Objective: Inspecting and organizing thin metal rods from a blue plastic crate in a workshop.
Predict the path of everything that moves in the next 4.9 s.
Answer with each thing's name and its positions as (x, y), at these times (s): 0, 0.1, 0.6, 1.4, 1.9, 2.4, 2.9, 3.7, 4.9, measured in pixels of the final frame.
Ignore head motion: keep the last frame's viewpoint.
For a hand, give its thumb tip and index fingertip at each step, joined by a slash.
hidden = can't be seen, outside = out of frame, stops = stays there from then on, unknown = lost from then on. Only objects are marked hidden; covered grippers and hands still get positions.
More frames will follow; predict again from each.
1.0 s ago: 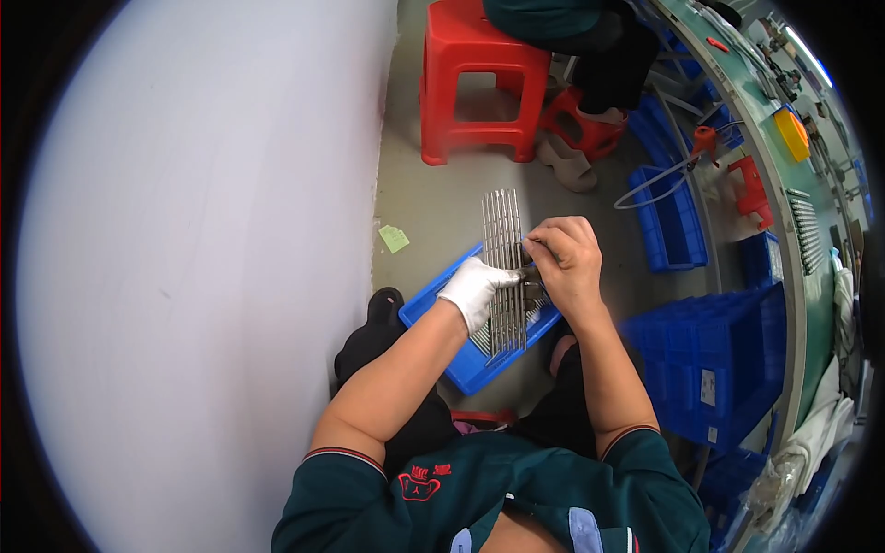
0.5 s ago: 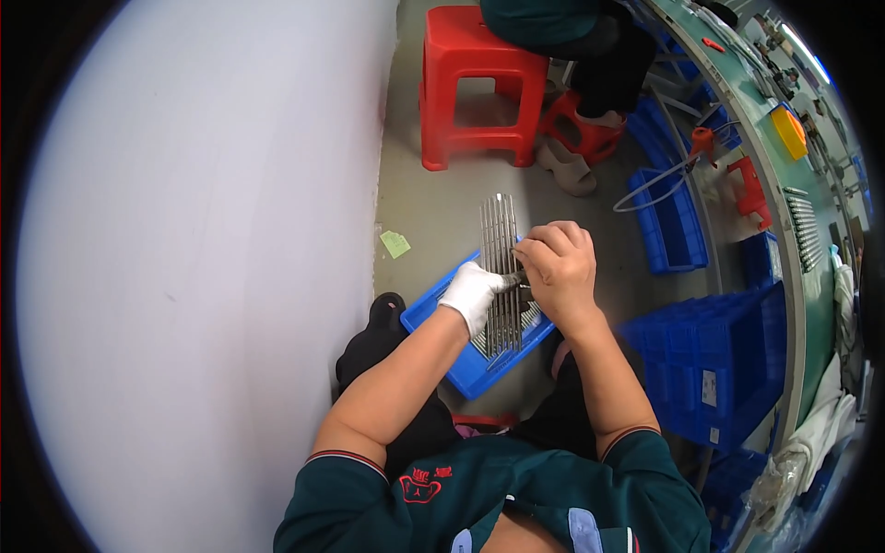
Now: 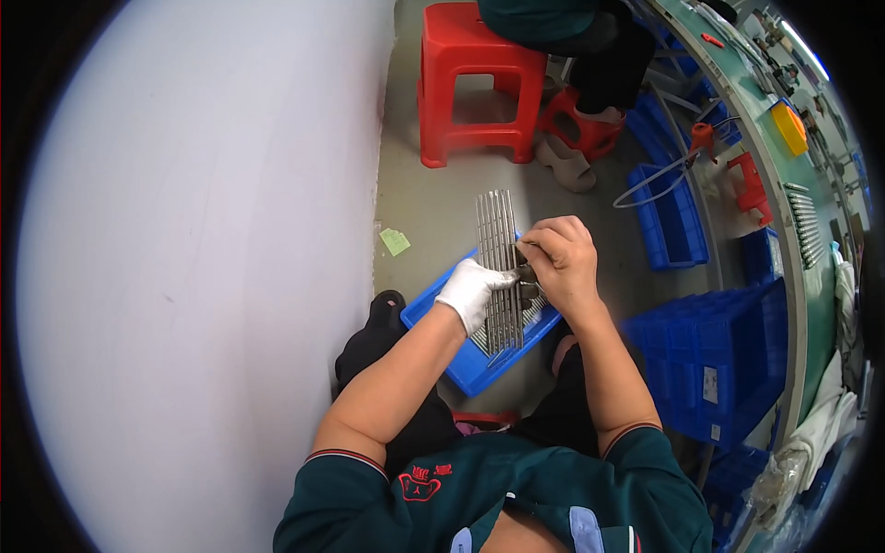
bunch of thin metal rods: (501, 271) (501, 272) (502, 272) (500, 271) (502, 272) (499, 269) (501, 270) (482, 258) (486, 264)
left hand: (516, 273)/(522, 261) (515, 273)/(521, 261) (516, 275)/(523, 259) (516, 275)/(526, 258) (517, 279)/(523, 264) (513, 269)/(520, 255) (517, 269)/(519, 259) (483, 235)/(495, 236) (484, 239)/(496, 239)
right hand: (527, 247)/(531, 242) (522, 249)/(524, 244) (534, 237)/(538, 236) (538, 234)/(541, 234) (528, 242)/(530, 242) (528, 243)/(532, 241) (523, 245)/(525, 244) (512, 252)/(514, 248) (510, 255)/(512, 251)

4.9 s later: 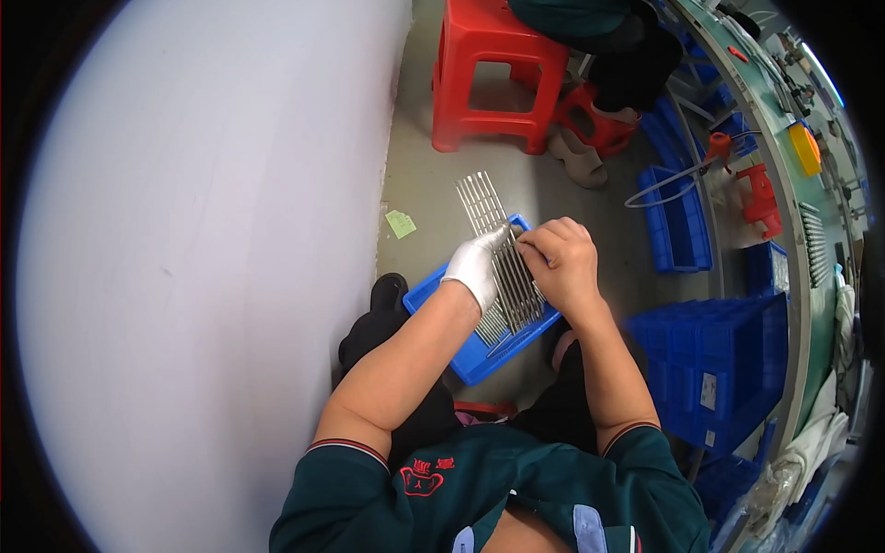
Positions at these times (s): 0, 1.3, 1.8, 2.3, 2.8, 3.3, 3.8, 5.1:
bunch of thin metal rods: (501, 252) (501, 262) (491, 267) (493, 260) stops
right hand: (527, 245)/(530, 241) (521, 257)/(527, 252) (514, 258)/(518, 253) (516, 251)/(520, 246) (509, 257)/(512, 255) (509, 253)/(514, 251) (503, 258)/(508, 255) (511, 258)/(513, 255)

